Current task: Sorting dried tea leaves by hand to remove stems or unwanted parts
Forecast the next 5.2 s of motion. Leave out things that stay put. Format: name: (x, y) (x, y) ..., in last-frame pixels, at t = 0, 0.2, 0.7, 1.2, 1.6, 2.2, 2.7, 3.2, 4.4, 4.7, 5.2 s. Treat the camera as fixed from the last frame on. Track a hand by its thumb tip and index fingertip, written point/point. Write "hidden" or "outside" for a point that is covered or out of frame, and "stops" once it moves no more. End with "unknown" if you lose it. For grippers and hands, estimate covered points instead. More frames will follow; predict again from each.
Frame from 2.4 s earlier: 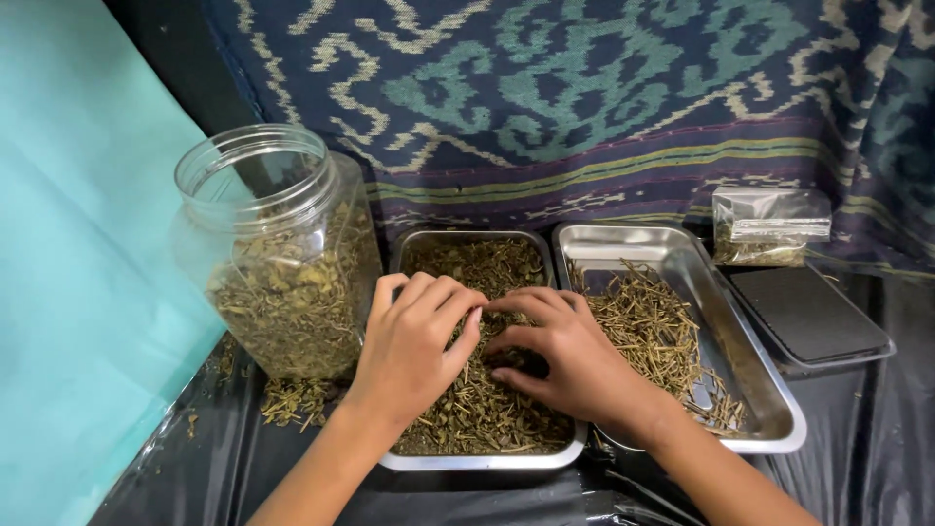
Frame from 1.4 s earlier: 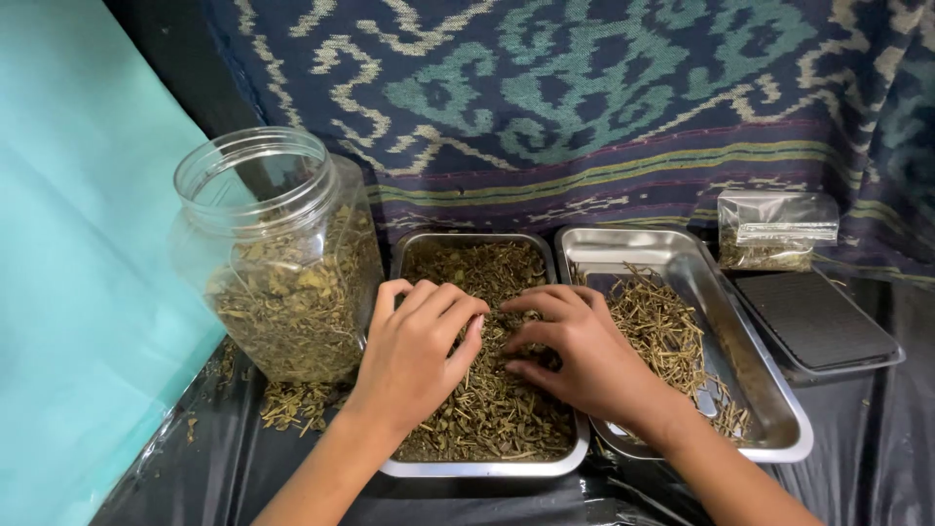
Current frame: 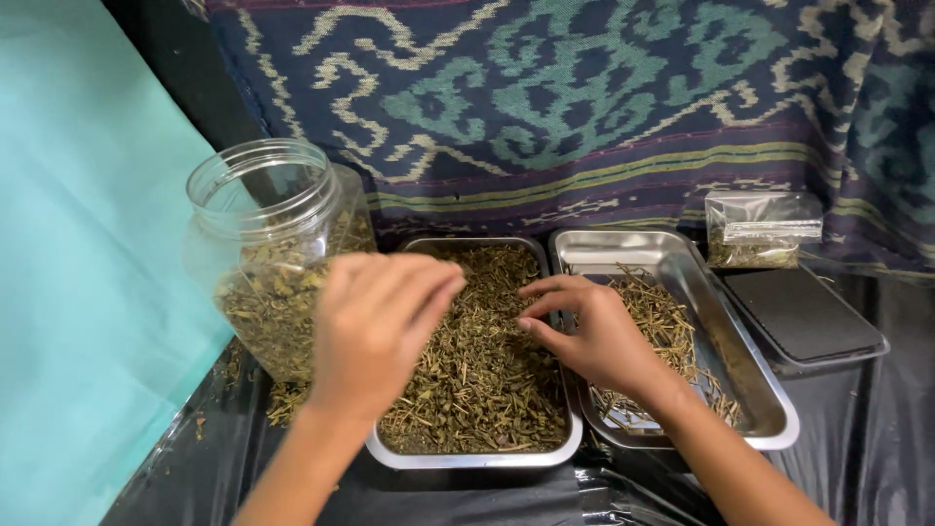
left hand: (456, 285)/(460, 276) (323, 159)/(341, 176) (299, 153)/(300, 154) (455, 448)/(473, 308) (445, 377)/(472, 303) (512, 424)/(513, 307) (483, 360)/(496, 292) (464, 315)/(463, 309) (465, 310)/(459, 313) (458, 303)/(449, 308) (456, 304)/(448, 305)
right hand: (523, 323)/(519, 320) (522, 329)/(519, 323) (523, 334)/(521, 327) (519, 337)/(519, 331) (524, 337)/(522, 331) (528, 334)/(527, 330) (529, 333)/(526, 329) (521, 325)/(522, 320) (532, 312)/(531, 308) stops

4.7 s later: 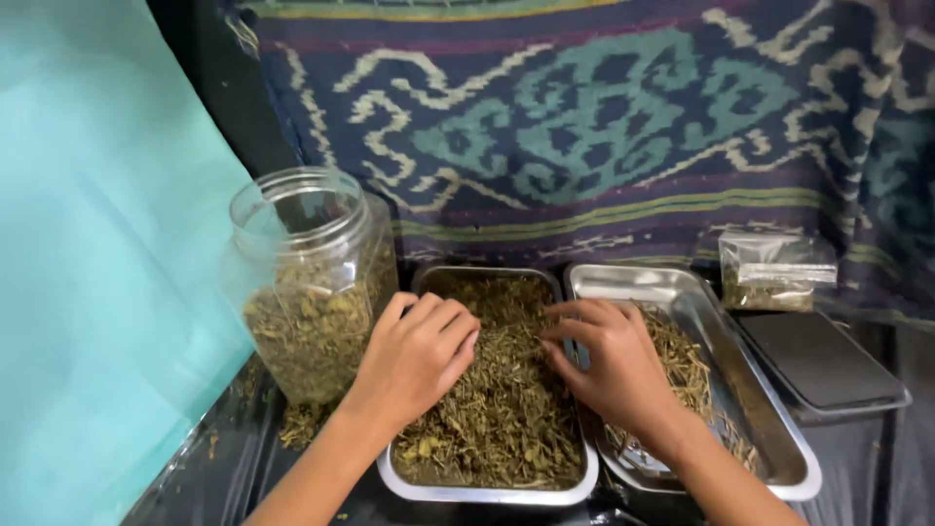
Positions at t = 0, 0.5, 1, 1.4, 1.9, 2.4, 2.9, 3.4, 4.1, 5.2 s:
left hand: (477, 332)/(468, 338) (476, 333)/(467, 334) (477, 336)/(469, 340) (482, 343)/(482, 337) (492, 354)/(495, 345) (485, 347)/(481, 347) (487, 350)/(483, 349) (485, 346)/(485, 338) (507, 369)/(505, 365) (499, 361)/(502, 351)
right hand: (550, 347)/(549, 343) (554, 346)/(553, 344) (606, 370)/(609, 357) (548, 407)/(542, 397) (557, 358)/(556, 354) (611, 340)/(613, 333) (617, 350)/(617, 346) (530, 416)/(527, 404) (529, 383)/(530, 367) (548, 368)/(541, 354)

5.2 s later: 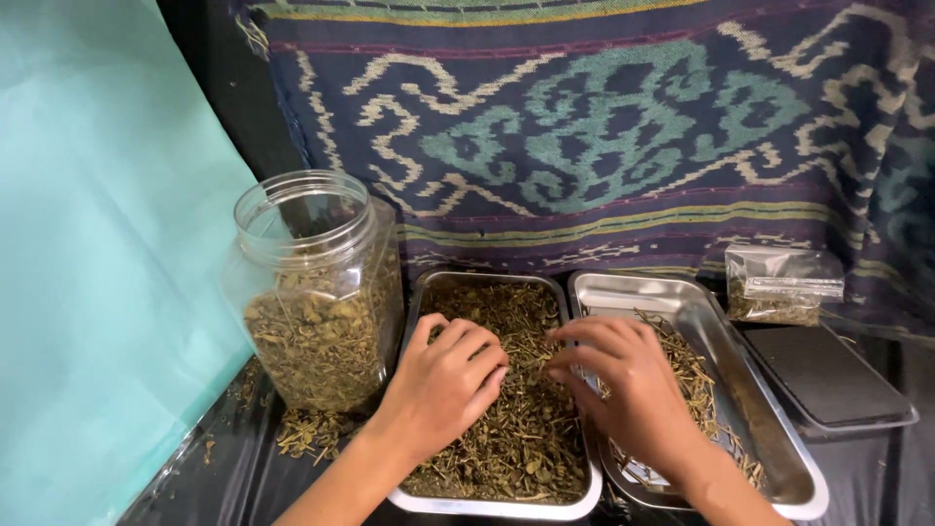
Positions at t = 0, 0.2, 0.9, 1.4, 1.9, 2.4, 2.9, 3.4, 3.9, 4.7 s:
pile of dried tea leaves: (505, 406) (505, 406) (505, 406) (505, 406) (487, 416) (489, 411) (486, 419) (489, 414) (486, 413) (496, 411)
left hand: (503, 371)/(506, 360) (488, 362)/(496, 353) (484, 354)/(482, 350) (483, 354)/(477, 354) (490, 343)/(479, 340) (465, 355)/(478, 319) (475, 357)/(487, 331) (483, 358)/(491, 335) (479, 347)/(483, 329) (499, 366)/(493, 367)
right hand: (553, 379)/(547, 365) (602, 355)/(591, 336) (638, 340)/(634, 343) (622, 345)/(622, 343) (495, 394)/(488, 356) (455, 491)/(423, 385) (466, 391)/(454, 361) (532, 461)/(483, 376) (500, 386)/(476, 338) (521, 377)/(519, 367)

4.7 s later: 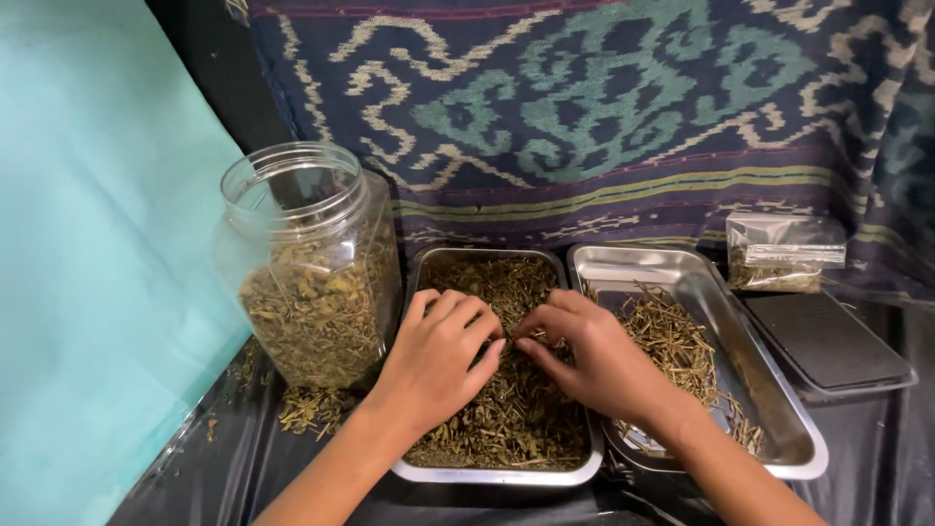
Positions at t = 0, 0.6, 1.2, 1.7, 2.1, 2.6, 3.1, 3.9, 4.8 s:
thin dried tea stem: hidden hidden (515, 340) (515, 338) (539, 315) hidden hidden hidden hidden
right hand: (523, 349)/(520, 339) (534, 351)/(527, 340) (528, 341)/(526, 339) (528, 340)/(521, 335) (553, 320)/(552, 319) (574, 323)/(571, 324) (527, 355)/(534, 352) (537, 339)/(531, 326) (535, 337)/(536, 332)

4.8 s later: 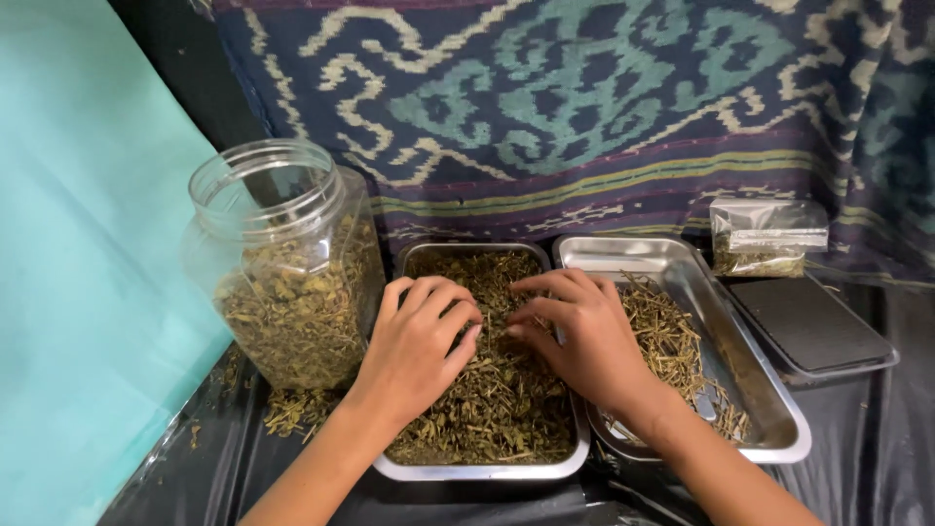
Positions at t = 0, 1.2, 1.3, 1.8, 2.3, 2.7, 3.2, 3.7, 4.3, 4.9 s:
small olive-green tea leaf: hidden hidden hidden hidden hidden hidden hidden hidden (513, 315) (368, 165)
left hand: (476, 325)/(474, 325) (473, 326)/(470, 329) (470, 326)/(470, 329) (471, 327)/(471, 325) (475, 328)/(472, 329) (499, 341)/(493, 335) (494, 338)/(487, 339) (494, 334)/(488, 334) (502, 335)/(507, 323) (352, 172)/(361, 156)
right hand: (520, 328)/(520, 323) (530, 335)/(529, 333) (536, 326)/(534, 323) (582, 309)/(585, 298) (520, 388)/(513, 375) (514, 346)/(511, 342) (518, 333)/(515, 329) (511, 376)/(511, 369) (524, 317)/(510, 311) (522, 324)/(512, 316)

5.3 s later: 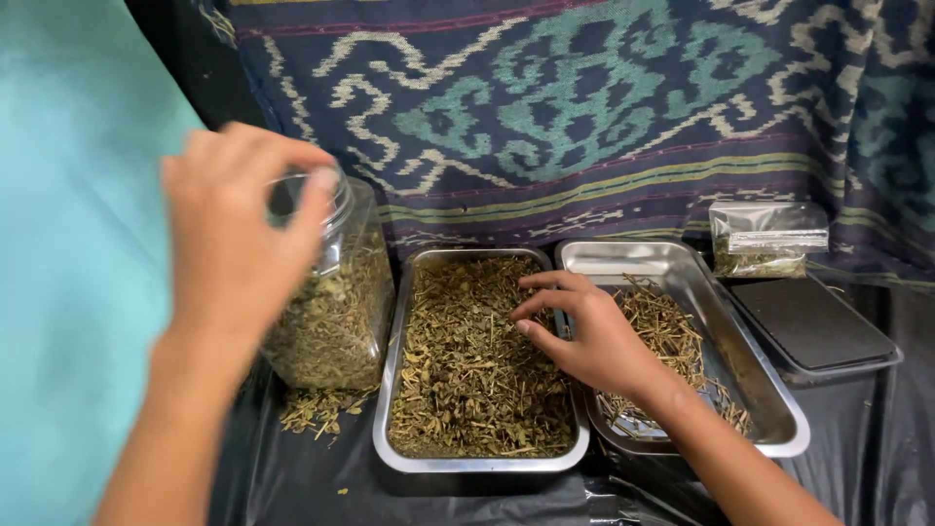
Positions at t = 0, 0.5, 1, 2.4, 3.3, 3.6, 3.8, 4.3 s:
left hand: (327, 173)/(328, 171) (457, 355)/(454, 334) (452, 348)/(452, 331) (437, 256)/(445, 239) (313, 129)/(304, 139) (481, 302)/(479, 294) (484, 330)/(481, 323) (481, 331)/(477, 327)

